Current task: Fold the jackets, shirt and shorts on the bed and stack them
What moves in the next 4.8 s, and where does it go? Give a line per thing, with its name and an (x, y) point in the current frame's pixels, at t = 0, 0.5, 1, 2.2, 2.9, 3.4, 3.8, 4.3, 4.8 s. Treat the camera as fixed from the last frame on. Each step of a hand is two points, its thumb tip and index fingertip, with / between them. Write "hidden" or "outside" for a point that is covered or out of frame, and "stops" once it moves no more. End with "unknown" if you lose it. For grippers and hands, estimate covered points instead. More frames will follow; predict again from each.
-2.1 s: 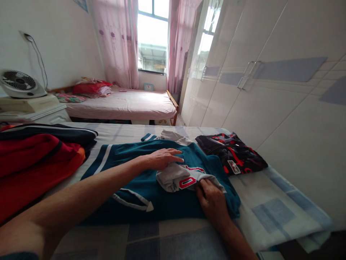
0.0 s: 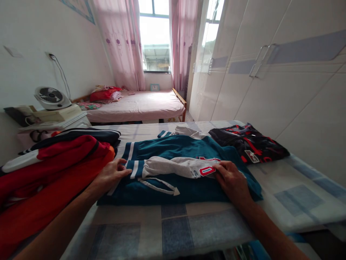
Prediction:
teal jacket with grey sleeves: (176, 170) (177, 168) (175, 170) (175, 165) (170, 159) (179, 171) (176, 178) (178, 177) (181, 175)
left hand: (135, 168)/(130, 164) (126, 177)/(122, 175) (115, 179)/(111, 165) (141, 145)/(141, 141) (136, 147)/(141, 141) (133, 142)/(134, 141) (125, 163)/(134, 159) (127, 167)/(135, 163) (134, 160)/(139, 159)
right hand: (216, 171)/(212, 166) (220, 176)/(215, 173) (232, 180)/(229, 180) (174, 129)/(174, 126) (183, 76)/(184, 75) unknown

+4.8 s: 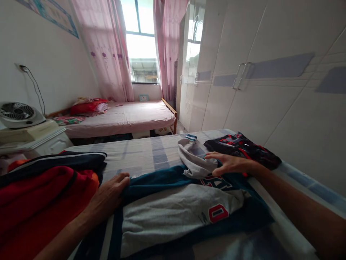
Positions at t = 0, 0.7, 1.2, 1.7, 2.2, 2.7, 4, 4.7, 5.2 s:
teal jacket with grey sleeves: (181, 204) (177, 205) (175, 206) (176, 205) (176, 202) (183, 200) (176, 206) (176, 206) (180, 206)
left hand: (124, 190)/(129, 187) (109, 193)/(123, 188) (127, 178)/(128, 176) (138, 184)/(142, 172) (153, 171)/(153, 166) (190, 155)/(199, 152) unknown
right hand: (213, 172)/(203, 160) (223, 185)/(222, 181) (223, 191)/(220, 189) (226, 171)/(215, 167) (209, 165)/(207, 160) (208, 172)/(201, 163) (217, 175)/(212, 179) (211, 162)/(216, 169) (202, 176)/(197, 163)

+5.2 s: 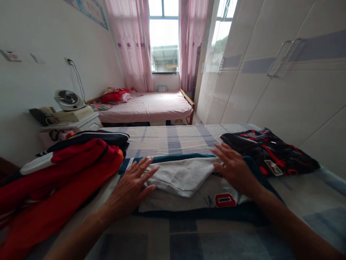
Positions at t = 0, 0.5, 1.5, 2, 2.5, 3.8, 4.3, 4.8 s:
teal jacket with grey sleeves: (189, 186) (187, 187) (184, 190) (145, 189) (146, 187) (170, 186) (196, 169) (232, 145)
left hand: (153, 184)/(157, 168) (164, 192)/(166, 173) (188, 211)/(181, 184) outside/(170, 232) (128, 205)/(133, 200) (155, 166)/(163, 170) (191, 145)/(197, 149) (174, 172)/(177, 174)
right hand: (214, 165)/(211, 153) (269, 183)/(271, 186) (253, 157)/(258, 169) (139, 152)/(142, 152) unknown

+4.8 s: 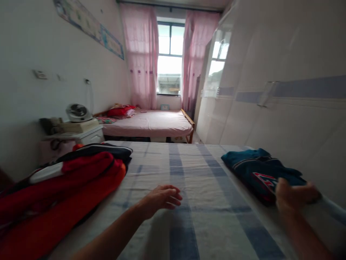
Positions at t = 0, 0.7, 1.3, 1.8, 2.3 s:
red jacket with navy sleeves: (76, 168) (68, 174) (74, 192) (67, 193) (76, 204)
left hand: (177, 190)/(179, 192) (73, 175)/(77, 170) (91, 169)/(98, 162) (98, 144)/(109, 139) (142, 207)/(149, 186)
right hand: (275, 172)/(300, 169) (217, 181)/(219, 173) (215, 182)/(216, 175) stops

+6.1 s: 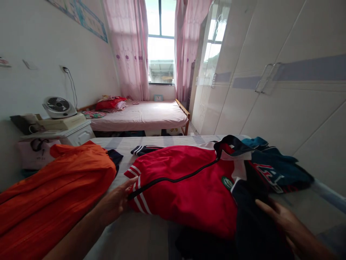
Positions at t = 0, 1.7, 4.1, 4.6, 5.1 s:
red jacket with navy sleeves: (195, 184) (189, 187) (158, 93) (166, 184) (171, 187)
left hand: (142, 179)/(145, 180) (120, 177)/(118, 176) unknown
right hand: (255, 200)/(253, 190) (250, 203)/(248, 194) (262, 49)/(255, 53) (251, 185)/(247, 184) (268, 185)/(265, 183)

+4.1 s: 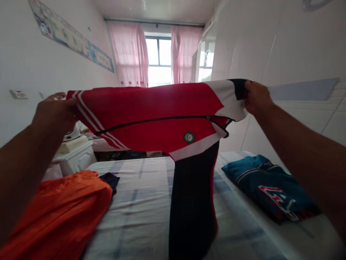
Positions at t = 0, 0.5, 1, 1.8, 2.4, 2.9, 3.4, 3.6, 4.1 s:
red jacket with navy sleeves: (159, 119) (172, 216) (176, 218) (174, 232) (168, 230) (168, 219) stops
right hand: (245, 86)/(241, 87) (262, 214)/(258, 212) (280, 214)/(276, 210) (227, 226)/(219, 213) (197, 171)/(194, 168) (198, 163)/(198, 164) (201, 156)/(200, 155) (186, 170)/(185, 162) (196, 169)/(197, 160)

